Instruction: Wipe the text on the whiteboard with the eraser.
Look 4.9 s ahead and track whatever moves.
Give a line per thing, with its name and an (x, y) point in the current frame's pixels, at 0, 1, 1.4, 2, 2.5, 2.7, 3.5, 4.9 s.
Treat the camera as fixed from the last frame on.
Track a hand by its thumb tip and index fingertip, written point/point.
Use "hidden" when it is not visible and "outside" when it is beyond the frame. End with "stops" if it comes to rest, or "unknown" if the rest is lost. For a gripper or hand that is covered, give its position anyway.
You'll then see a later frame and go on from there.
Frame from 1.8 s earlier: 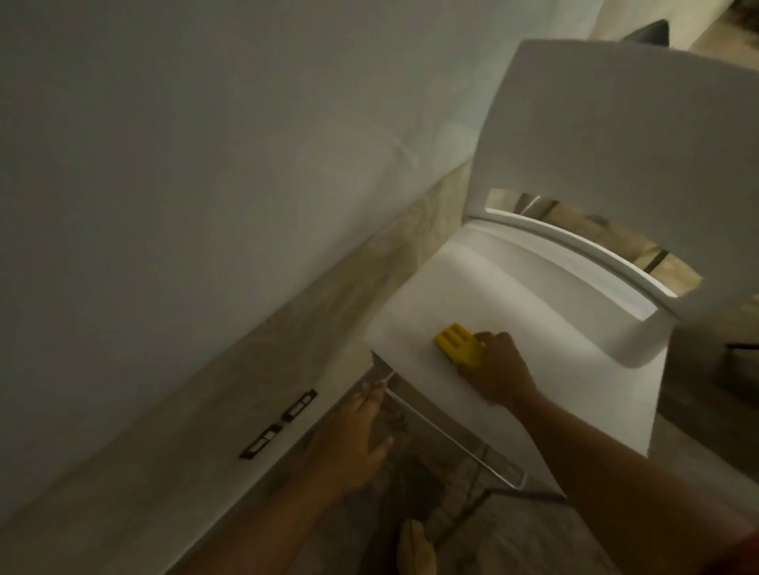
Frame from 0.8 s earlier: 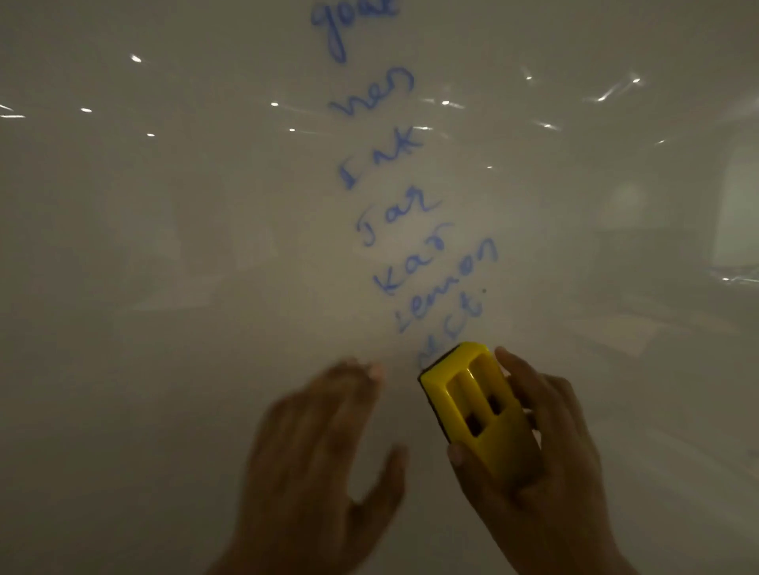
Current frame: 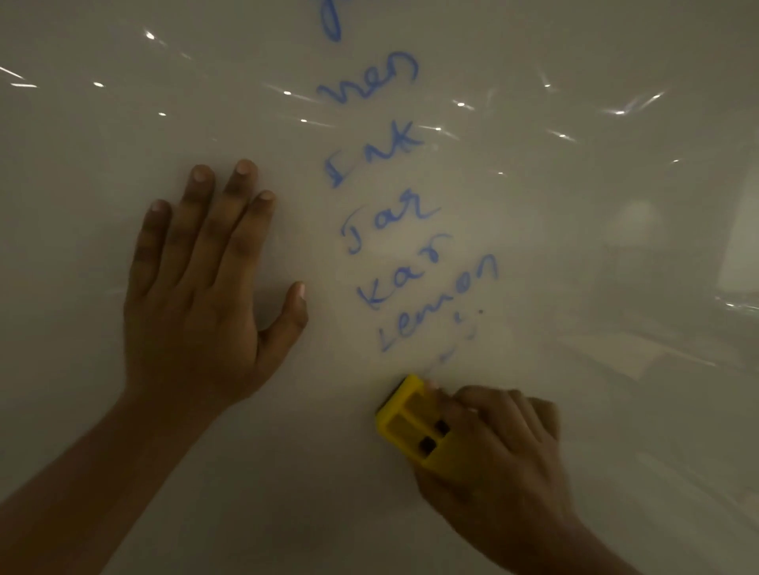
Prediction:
yellow whiteboard eraser: (445, 445) (544, 317) (498, 345) (419, 405) (511, 326) (525, 288) (436, 307) (429, 229)
left hand: (288, 278)/(254, 187) (291, 279)/(258, 192) (288, 280)/(256, 191) (290, 279)/(257, 189) (289, 282)/(258, 191) (288, 281)/(258, 189) (264, 271)/(254, 196) (263, 277)/(255, 208)
right hand: (422, 450)/(440, 386) (508, 320)/(548, 270) (461, 360)/(490, 288) (397, 426)/(391, 350) (483, 337)/(512, 266) (474, 327)/(509, 260) (390, 343)/(419, 272) (380, 262)/(418, 187)

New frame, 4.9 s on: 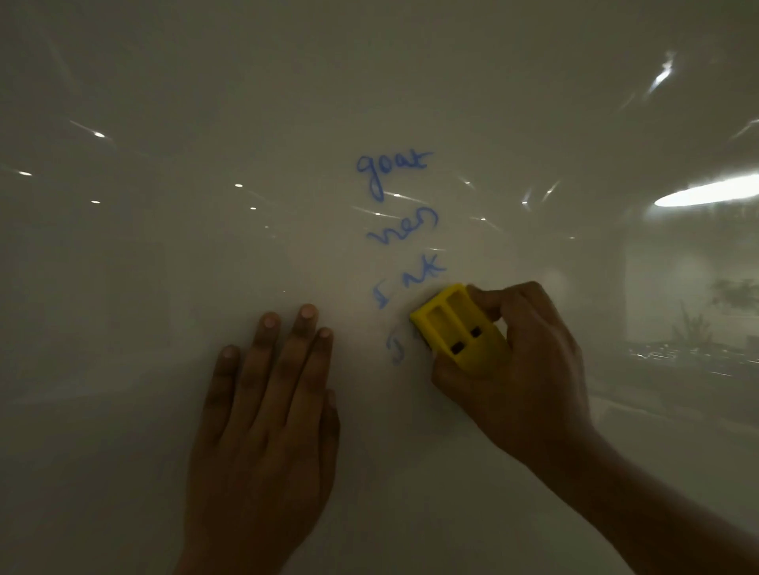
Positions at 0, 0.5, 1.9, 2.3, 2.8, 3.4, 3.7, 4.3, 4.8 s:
yellow whiteboard eraser: (472, 344) (428, 400) (456, 266) (431, 258) (477, 205) (448, 151) (461, 155) (419, 290) (360, 500)
left hand: (315, 392)/(312, 330) (312, 396)/(310, 333) (275, 324)/(244, 246) (274, 326)/(244, 247) (273, 323)/(245, 249) (268, 328)/(244, 250) (269, 330)/(244, 250) (246, 393)/(222, 318) (229, 410)/(215, 335)
right hand: (427, 372)/(454, 309) (398, 429)/(417, 361) (423, 281)/(452, 225) (399, 280)/(416, 213) (434, 184)/(471, 137) (395, 161)/(424, 97) (424, 169)/(442, 106) (392, 304)/(407, 274) (335, 490)/(328, 447)

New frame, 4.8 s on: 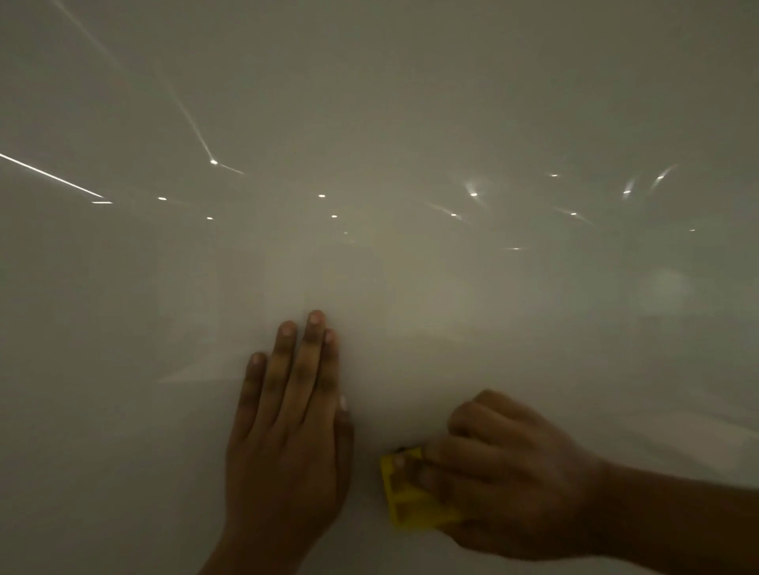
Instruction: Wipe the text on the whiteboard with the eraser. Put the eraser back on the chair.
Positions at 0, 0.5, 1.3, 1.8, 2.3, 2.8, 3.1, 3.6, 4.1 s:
yellow whiteboard eraser: (448, 491) (516, 475) (664, 305) (430, 404) outside outside hidden hidden outside
left hand: (331, 397)/(320, 332) (326, 395)/(316, 329) (331, 395)/(318, 329) (336, 452)/(333, 382) outside outside outside unknown
right hand: (425, 478)/(417, 439) (504, 476)/(483, 439) (629, 288)/(636, 277) (406, 444)/(406, 374) outside outside unknown

